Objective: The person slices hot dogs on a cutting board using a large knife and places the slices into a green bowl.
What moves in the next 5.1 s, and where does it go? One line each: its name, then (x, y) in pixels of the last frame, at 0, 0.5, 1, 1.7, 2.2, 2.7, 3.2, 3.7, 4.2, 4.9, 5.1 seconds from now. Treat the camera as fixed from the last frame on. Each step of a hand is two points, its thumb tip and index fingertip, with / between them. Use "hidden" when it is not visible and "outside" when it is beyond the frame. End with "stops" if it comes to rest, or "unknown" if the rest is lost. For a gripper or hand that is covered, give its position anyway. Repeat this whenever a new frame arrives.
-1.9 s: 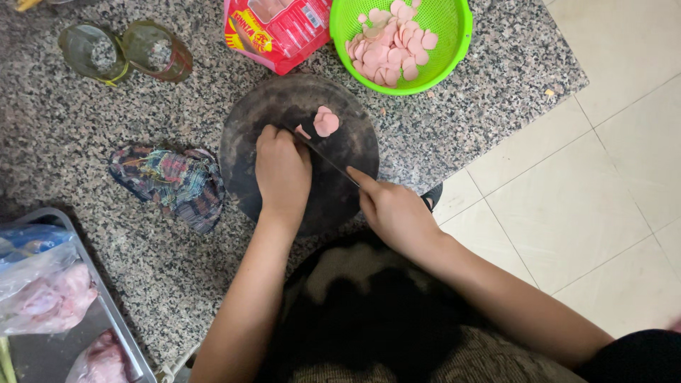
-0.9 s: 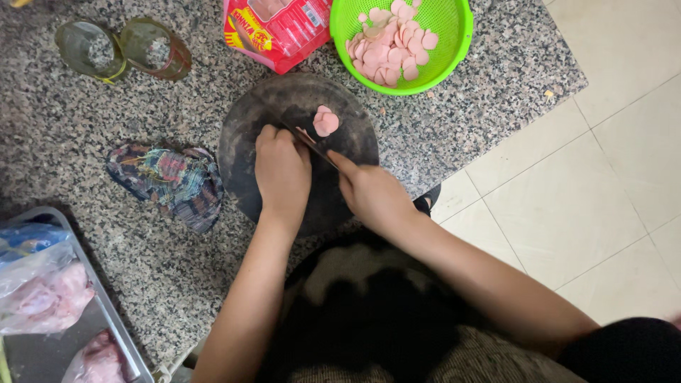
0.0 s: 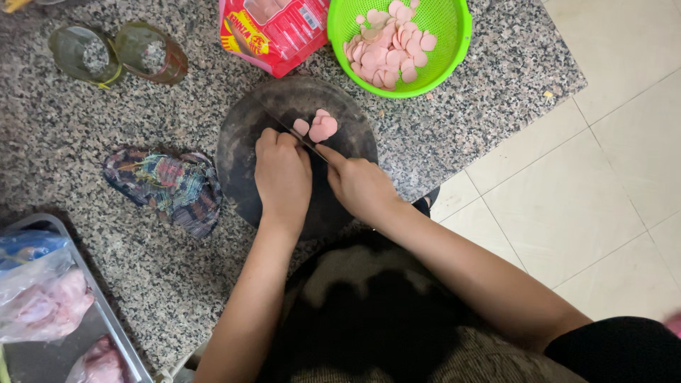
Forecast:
large knife with wooden handle: (298, 138) (326, 162) (312, 149) (329, 145) (328, 164) (301, 143) (322, 163) (318, 160) (293, 137) (321, 163) (306, 147)
right hand: (330, 169)/(321, 146) (362, 201)/(351, 170) (344, 182)/(334, 157) (359, 179)/(349, 154) (363, 201)/(351, 172) (331, 173)/(322, 150) (361, 200)/(349, 169) (355, 191)/(343, 165) (327, 170)/(316, 146) (358, 195)/(345, 167) (335, 177)/(324, 153)

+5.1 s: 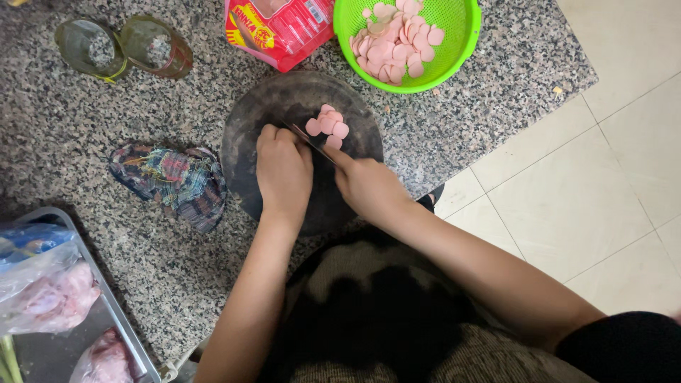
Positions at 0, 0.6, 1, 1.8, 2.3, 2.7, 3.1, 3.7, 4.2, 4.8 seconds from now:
large knife with wooden handle: (309, 143) (328, 163) (323, 158) (332, 168) (310, 150) (300, 139) (327, 163) (313, 150) (315, 147) (323, 159)
right hand: (338, 172)/(327, 148) (367, 199)/(355, 169) (359, 191)/(347, 163) (368, 203)/(357, 174) (343, 181)/(332, 157) (332, 170)/(320, 147) (365, 198)/(353, 171) (345, 183)/(333, 157) (350, 182)/(340, 157) (360, 193)/(349, 165)

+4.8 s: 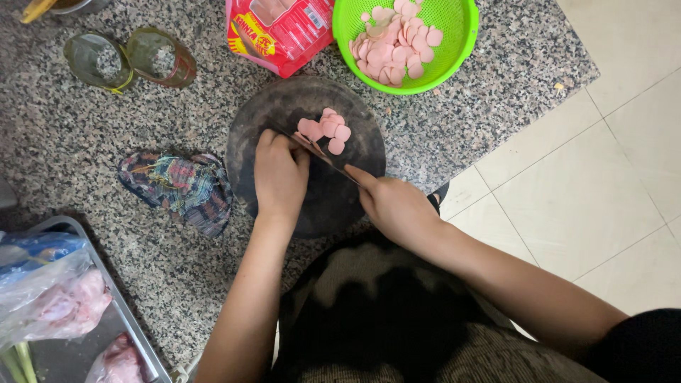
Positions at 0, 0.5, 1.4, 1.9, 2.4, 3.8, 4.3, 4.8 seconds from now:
large knife with wooden handle: (325, 160) (297, 138) (327, 165) (297, 141) (328, 166) (325, 164) (320, 159) (295, 141)
right hand: (362, 193)/(351, 165) (332, 168)/(320, 148) (366, 198)/(354, 169) (334, 172)/(323, 150) (369, 199)/(356, 171) (366, 198)/(353, 168) (360, 191)/(347, 165) (331, 168)/(322, 150)

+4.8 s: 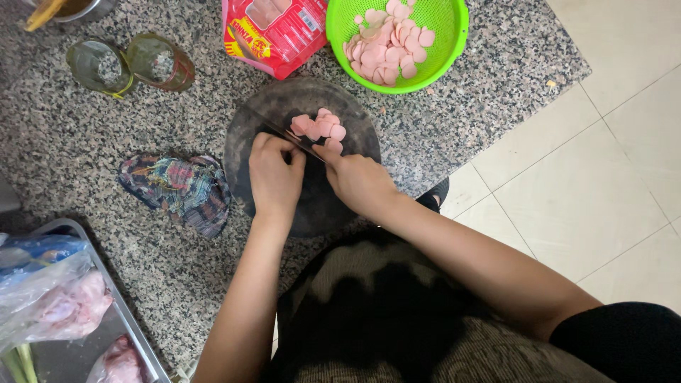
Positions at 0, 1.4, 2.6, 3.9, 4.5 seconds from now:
large knife with wooden handle: (292, 139) (291, 137) (327, 159) (351, 157) (429, 69)
small pile of hot dog slices: (320, 128) (320, 128) (311, 124) (297, 135) (343, 42)
left hand: (295, 147)/(292, 150) (297, 146)/(292, 151) (315, 157)/(316, 138) (315, 142)/(294, 108) (431, 89)/(422, 28)
right hand: (328, 165)/(318, 148) (329, 165)/(318, 147) (358, 193)/(346, 167) (373, 177)/(371, 182) (436, 122)/(427, 103)

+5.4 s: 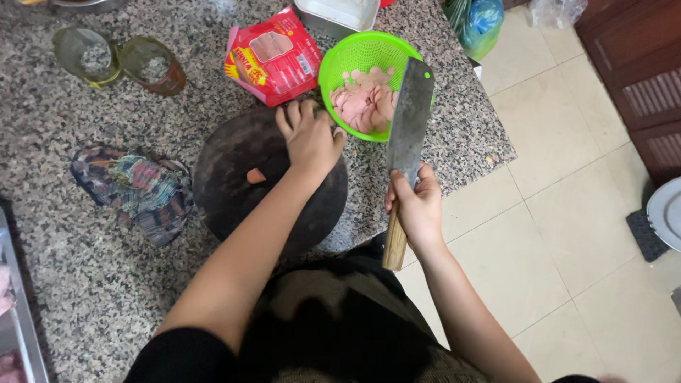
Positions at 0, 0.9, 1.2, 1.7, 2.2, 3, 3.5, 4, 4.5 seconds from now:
large knife with wooden handle: (408, 130) (405, 138) (388, 141) (303, 157) (283, 185) (298, 204) (301, 205) (288, 194) (267, 176)
hot dog piece: (255, 176) (255, 176) (260, 175) (266, 174) (270, 171) hidden hidden hidden hidden
left hand: (341, 135)/(328, 122) (354, 116)/(345, 104) (288, 143)/(282, 128) (269, 182)/(264, 167) (268, 176)/(267, 174) (266, 182)/(265, 187) (266, 188)/(265, 189) (269, 186)/(267, 188) (269, 184)/(267, 185)
right hand: (394, 171)/(400, 171) (389, 177)/(394, 177) (377, 184)/(382, 173) (325, 207)/(324, 182) (309, 219)/(305, 195) (333, 244)/(325, 216) (335, 244)/(326, 215) (323, 232)/(315, 206) (300, 212)/(292, 189)

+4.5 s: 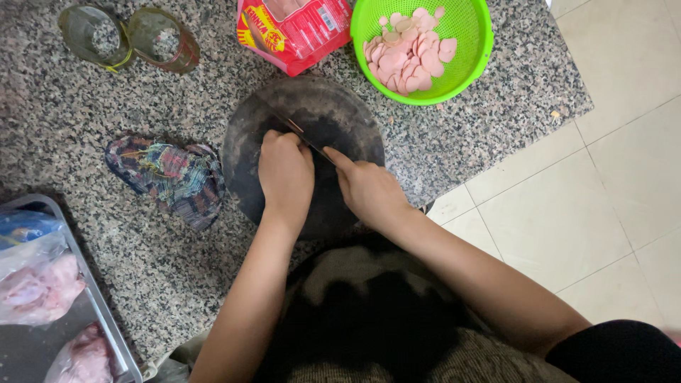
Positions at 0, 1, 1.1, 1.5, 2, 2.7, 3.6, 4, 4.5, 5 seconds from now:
large knife with wooden handle: (300, 135) (319, 152) (310, 144) (327, 144) (337, 169) (313, 145) (325, 158) (311, 146) (342, 175) (301, 139)
right hand: (340, 172)/(329, 147) (356, 187)/(344, 160) (345, 178)/(334, 153) (359, 181)/(349, 157) (376, 206)/(363, 178) (345, 178)/(333, 154) (360, 191)/(348, 165) (343, 178)/(332, 154) (381, 213)/(369, 183) (337, 173)/(325, 148)

